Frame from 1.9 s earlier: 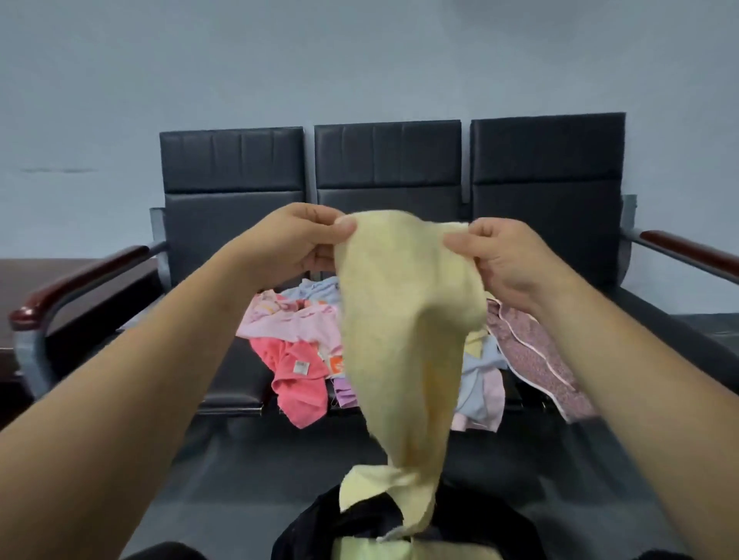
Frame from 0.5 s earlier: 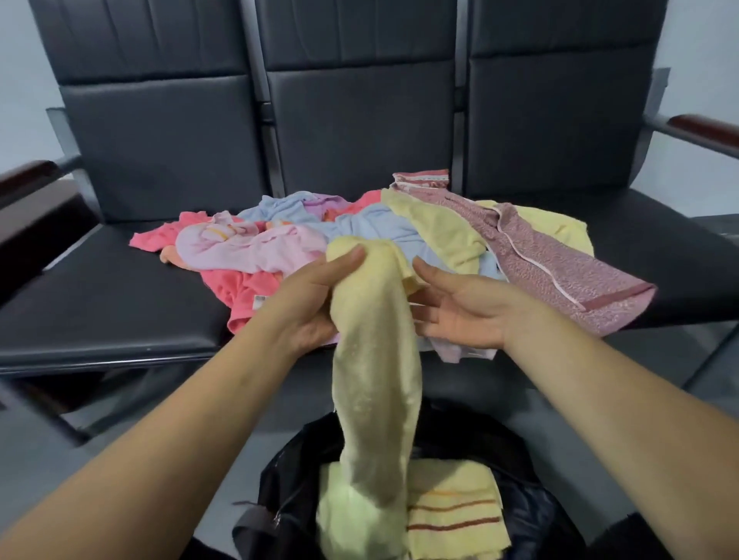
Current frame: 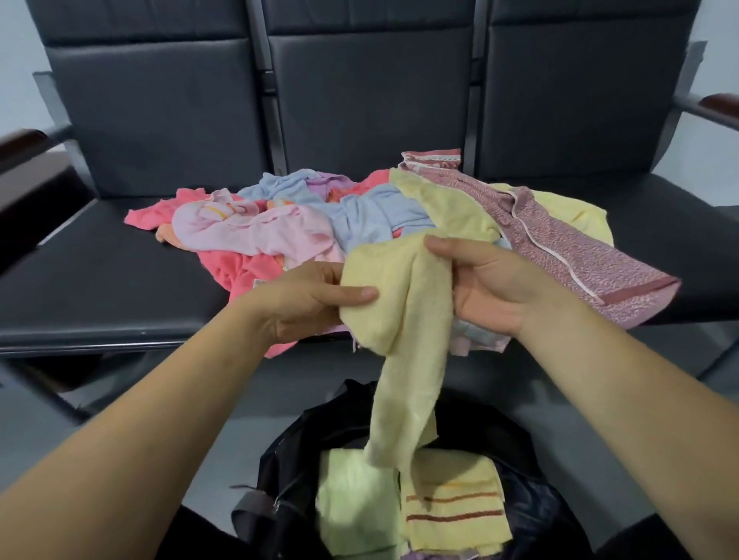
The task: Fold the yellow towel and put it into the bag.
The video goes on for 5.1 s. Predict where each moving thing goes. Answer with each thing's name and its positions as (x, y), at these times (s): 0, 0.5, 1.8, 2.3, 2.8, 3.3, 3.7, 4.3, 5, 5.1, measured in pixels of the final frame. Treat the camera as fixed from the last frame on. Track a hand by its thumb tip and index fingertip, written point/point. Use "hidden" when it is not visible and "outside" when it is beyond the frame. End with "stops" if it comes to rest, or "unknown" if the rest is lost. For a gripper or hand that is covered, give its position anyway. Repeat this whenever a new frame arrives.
plain yellow towel: (406, 323) (434, 328) (403, 327) (380, 341) (407, 332) (402, 328) (398, 338) (398, 330) (391, 305) (388, 297)
left hand: (376, 297)/(386, 291) (389, 285)/(397, 283) (336, 261)/(336, 264) (333, 262)/(335, 256) (334, 262)/(340, 248) (336, 254)/(345, 244) (332, 267)/(329, 277) (325, 257)/(324, 273) (325, 237)/(326, 229) (325, 231)/(325, 205)
right hand: (422, 248)/(398, 251) (438, 260)/(428, 248) (446, 259)/(456, 255) (442, 260)/(455, 258) (448, 253)/(438, 246) (449, 243)/(438, 240) (445, 256)/(454, 268) (448, 256)/(458, 255) (459, 231)/(463, 226) (461, 225)/(458, 203)

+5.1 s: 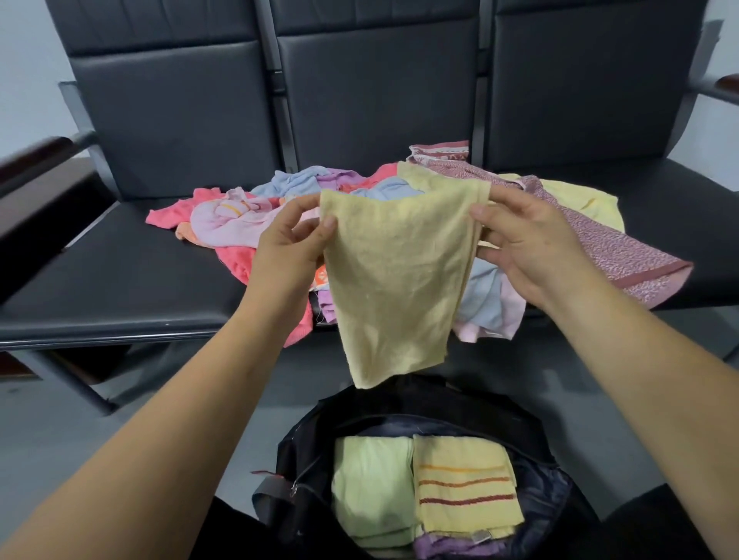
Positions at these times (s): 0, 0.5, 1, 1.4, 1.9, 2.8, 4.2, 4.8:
plain yellow towel: (396, 283) (421, 338) (412, 312) (412, 336) (402, 302) (412, 294) (372, 480) (372, 476)
left hand: (335, 220)/(335, 196) (371, 269)/(375, 256) (365, 273)/(362, 265) (361, 251)/(359, 252) (364, 263)/(364, 265) (353, 235)/(347, 249) (351, 446)/(336, 452) (347, 488)/(329, 488)
right hand: (466, 211)/(462, 191) (450, 255)/(434, 228) (433, 288)/(431, 267) (443, 259)/(440, 248) (443, 260)/(440, 250) (443, 246)/(448, 234) (390, 446)/(407, 441) (397, 480)/(409, 485)

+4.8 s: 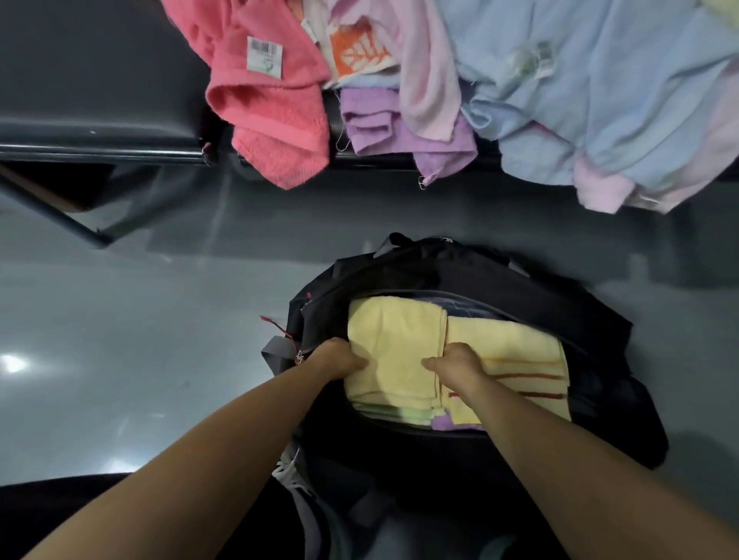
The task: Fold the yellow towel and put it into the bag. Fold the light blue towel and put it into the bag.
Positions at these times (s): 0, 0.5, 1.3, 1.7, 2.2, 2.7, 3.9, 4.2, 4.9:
plain yellow towel: (396, 352) (408, 413) stops
light blue towel: (629, 92) (629, 92) (629, 92) (633, 26) (645, 219) (575, 240) (575, 275) outside outside
left hand: (365, 358)/(345, 353) (378, 316)/(362, 331) (471, 60)/(470, 54) outside (584, 36)/(548, 46) (654, 99)/(643, 102) (463, 24)/(447, 59) (725, 131)/outside (647, 16)/outside
right hand: (424, 359)/(436, 365) (462, 317)/(462, 323) (635, 60)/(665, 31) (681, 40)/(656, 20) (642, 143)/(670, 106) outside/(515, 41) (625, 225)/(663, 203) outside/(574, 32) (691, 52)/(617, 56)

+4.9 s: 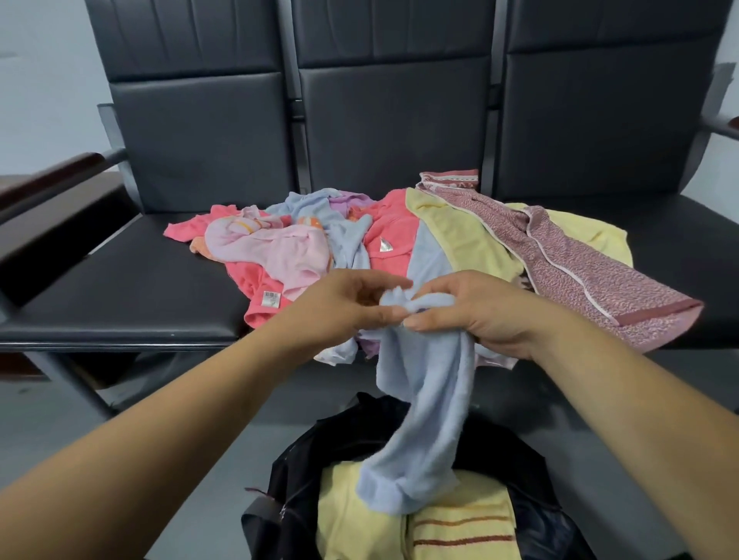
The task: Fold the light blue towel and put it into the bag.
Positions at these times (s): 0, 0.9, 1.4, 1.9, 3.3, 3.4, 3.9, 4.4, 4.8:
light blue towel: (425, 398) (381, 396) (413, 380) (410, 370) (402, 374) (402, 370) (405, 241) (398, 286) (391, 302)
left hand: (402, 311)/(407, 294) (387, 296)/(381, 284) (392, 310)/(380, 320) (351, 319)/(337, 319) (342, 297)/(324, 307) (342, 282)/(323, 294) outside (288, 30)/(305, 45) (309, 56)/(319, 79)
right hand: (400, 325)/(401, 318) (384, 308)/(402, 319) (421, 266)/(417, 283) (477, 264)/(475, 269) (447, 290)/(453, 289) (455, 276)/(452, 276) outside (503, 43)/(504, 51) (477, 145)/(461, 157)

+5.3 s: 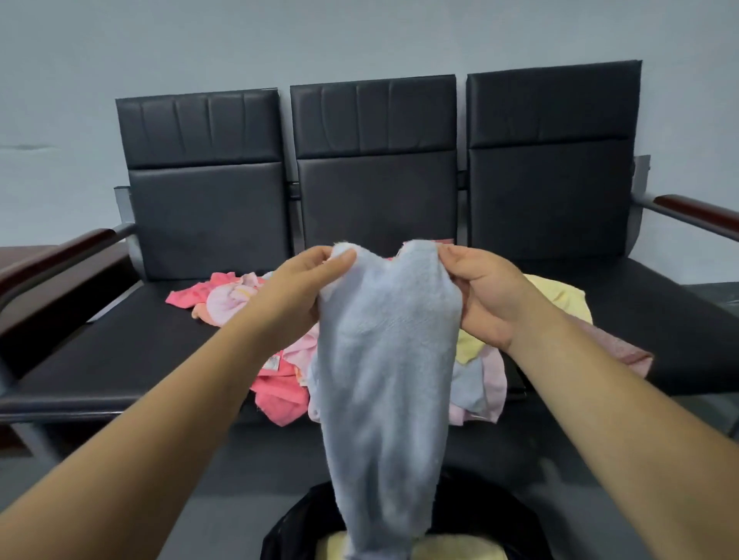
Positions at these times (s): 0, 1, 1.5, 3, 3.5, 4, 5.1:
light blue towel: (387, 381) (395, 403) (392, 406) (390, 421) (400, 387) (393, 407) (389, 390)
left hand: (357, 259)/(363, 269) (381, 383)/(379, 385) (360, 326)/(380, 333) (350, 347)/(360, 343) (352, 330)/(357, 326) (356, 323)/(344, 343) (347, 326)/(352, 322)
right hand: (431, 252)/(405, 253) (401, 322)/(423, 335) (393, 345)/(392, 337) (415, 365)/(411, 347) (425, 320)/(425, 318) (430, 333)/(434, 327) (431, 322)/(432, 308)

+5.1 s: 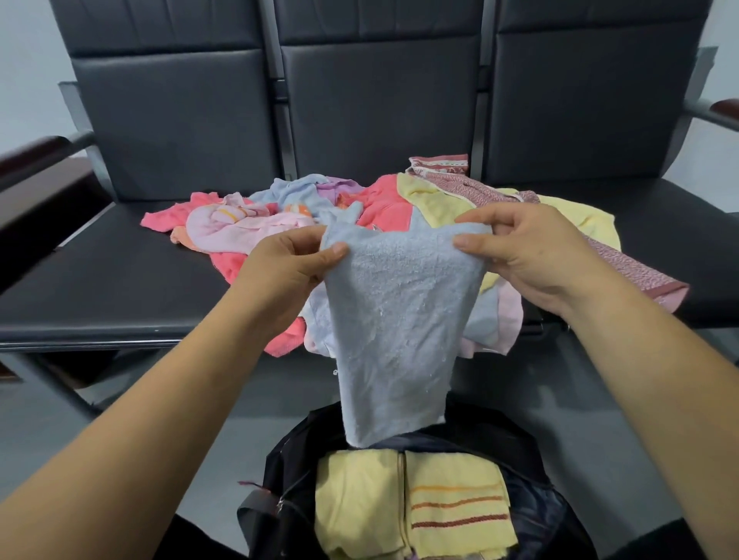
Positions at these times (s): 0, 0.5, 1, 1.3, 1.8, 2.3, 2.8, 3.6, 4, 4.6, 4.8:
light blue towel: (398, 323) (398, 324) (413, 315) (405, 328) (401, 311) (393, 304) (386, 320) (402, 295) (409, 292) (442, 434) (451, 472)
left hand: (348, 248)/(354, 243) (343, 224)/(339, 262) (363, 269)/(363, 219) (376, 270)/(368, 232) (371, 247)/(382, 236) (354, 263)/(358, 232) (341, 267)/(351, 255) (342, 263)/(344, 261) (342, 241)/(348, 230) (414, 409)/(417, 364) (417, 452)/(417, 412)
right hand: (453, 243)/(453, 226) (446, 237)/(453, 241) (457, 205)/(442, 224) (417, 277)/(416, 260) (466, 209)/(420, 233) (438, 247)/(426, 248) (424, 269)/(420, 260) (443, 251)/(442, 248) (456, 235)/(455, 230) (459, 422)/(464, 382) (474, 461)/(477, 427)

